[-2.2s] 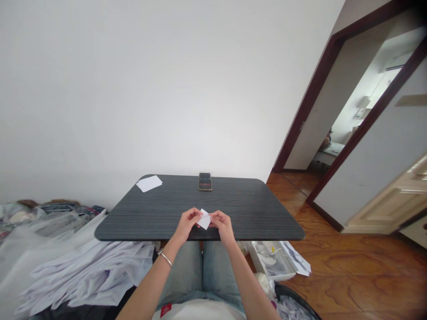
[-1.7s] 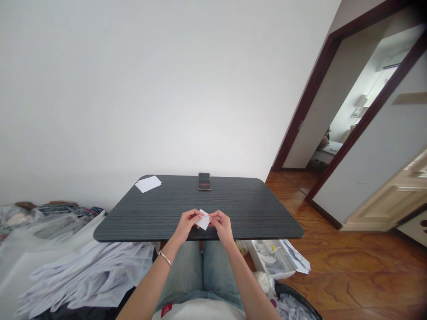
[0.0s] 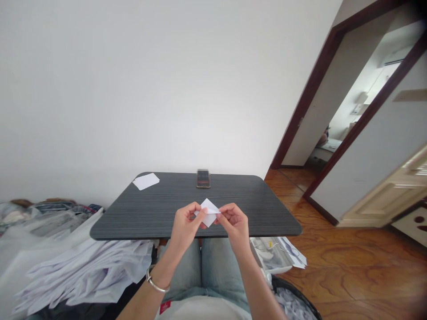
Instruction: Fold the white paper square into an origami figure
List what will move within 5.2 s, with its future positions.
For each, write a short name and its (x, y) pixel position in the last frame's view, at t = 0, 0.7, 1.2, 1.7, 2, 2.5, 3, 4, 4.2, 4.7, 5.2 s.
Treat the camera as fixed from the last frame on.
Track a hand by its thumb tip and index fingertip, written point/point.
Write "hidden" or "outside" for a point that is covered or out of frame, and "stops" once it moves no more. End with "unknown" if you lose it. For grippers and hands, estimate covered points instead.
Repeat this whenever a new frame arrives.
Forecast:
left hand: (209, 209)/(204, 219) (208, 207)/(204, 219) (209, 210)/(204, 223) (209, 211)/(203, 223) (207, 210)/(201, 223) (206, 208)/(201, 220) (207, 209)/(201, 221) (208, 210)/(202, 214) (209, 208)/(202, 204) (211, 211)/(207, 218) (207, 207)/(207, 218)
right hand: (217, 214)/(220, 213) (218, 212)/(218, 213) (216, 212)/(214, 211) (216, 213)/(215, 219) (217, 214)/(215, 219) (217, 216)/(213, 214) (218, 216)/(215, 217) (216, 213)/(216, 221) stops

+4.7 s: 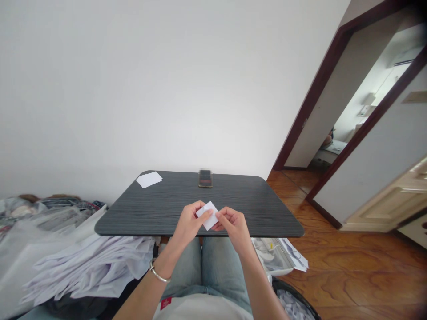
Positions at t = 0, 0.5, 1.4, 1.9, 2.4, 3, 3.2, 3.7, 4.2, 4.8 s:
left hand: (214, 210)/(210, 216) (210, 206)/(210, 217) (213, 211)/(206, 221) (206, 203)/(205, 220) (209, 207)/(206, 209) (213, 209)/(209, 205) (212, 209)/(208, 205) (210, 213)/(216, 209) (216, 216)/(219, 216) (218, 218)/(220, 219)

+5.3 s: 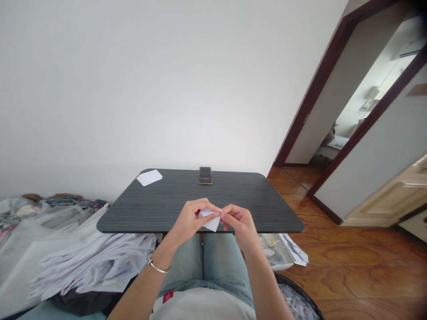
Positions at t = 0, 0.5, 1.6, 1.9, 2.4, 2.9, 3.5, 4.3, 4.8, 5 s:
right hand: (220, 212)/(220, 217) (221, 211)/(220, 218) (223, 211)/(222, 218) (229, 207)/(226, 210) (223, 211)/(222, 212) (221, 213)/(221, 214) (222, 209)/(222, 218) (220, 213)/(219, 213) stops

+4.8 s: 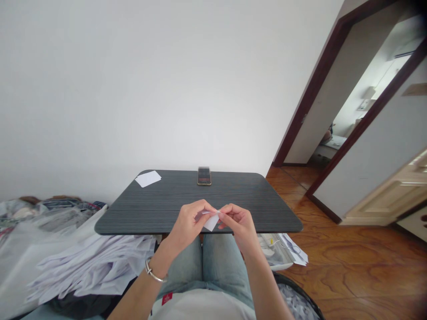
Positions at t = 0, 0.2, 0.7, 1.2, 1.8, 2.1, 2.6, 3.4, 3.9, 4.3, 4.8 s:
folded white paper square: (211, 220) (212, 219) (213, 217) (213, 217) (212, 218) (213, 212) (212, 210) (211, 209) (212, 210) (207, 211) (207, 212)
left hand: (213, 212)/(216, 216) (212, 213)/(217, 215) (214, 215)/(216, 216) (212, 216)/(212, 217) (210, 214)/(214, 220) (208, 205)/(206, 204) (209, 203)/(207, 208) (208, 203)/(205, 209) (208, 204)/(205, 210) (214, 206)/(202, 203) (213, 208)/(203, 204)

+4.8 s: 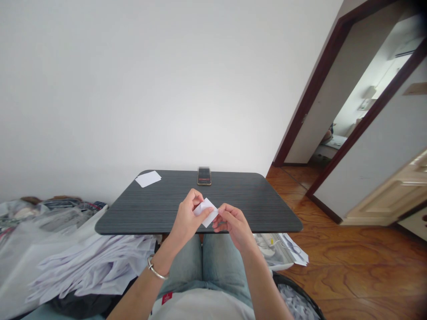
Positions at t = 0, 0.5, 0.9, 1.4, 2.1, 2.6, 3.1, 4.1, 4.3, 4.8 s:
left hand: (212, 208)/(202, 204) (212, 208)/(202, 205) (213, 209)/(202, 205) (208, 204)/(201, 199) (212, 204)/(205, 215) (211, 208)/(204, 217) (210, 208)/(207, 216) (205, 212)/(201, 221) (205, 211)/(206, 219) (212, 213)/(205, 219)

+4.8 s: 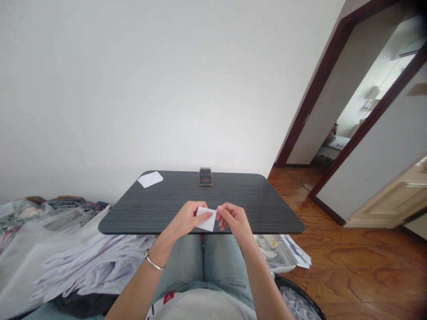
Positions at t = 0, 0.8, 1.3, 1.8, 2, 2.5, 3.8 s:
folded white paper square: (206, 219) (208, 218) (212, 223) (212, 211) (215, 207) stops
left hand: (214, 213)/(206, 219) (213, 207)/(208, 218) (216, 211)/(210, 219) (209, 203)/(204, 213) (210, 204)/(206, 212) (212, 209)/(210, 195) (210, 210)/(211, 208)
right hand: (218, 207)/(217, 217) (214, 211)/(214, 216) (217, 209)/(216, 216) (216, 210)/(217, 215) (223, 206)/(227, 201) (218, 209)/(220, 212) (219, 209)/(220, 215)

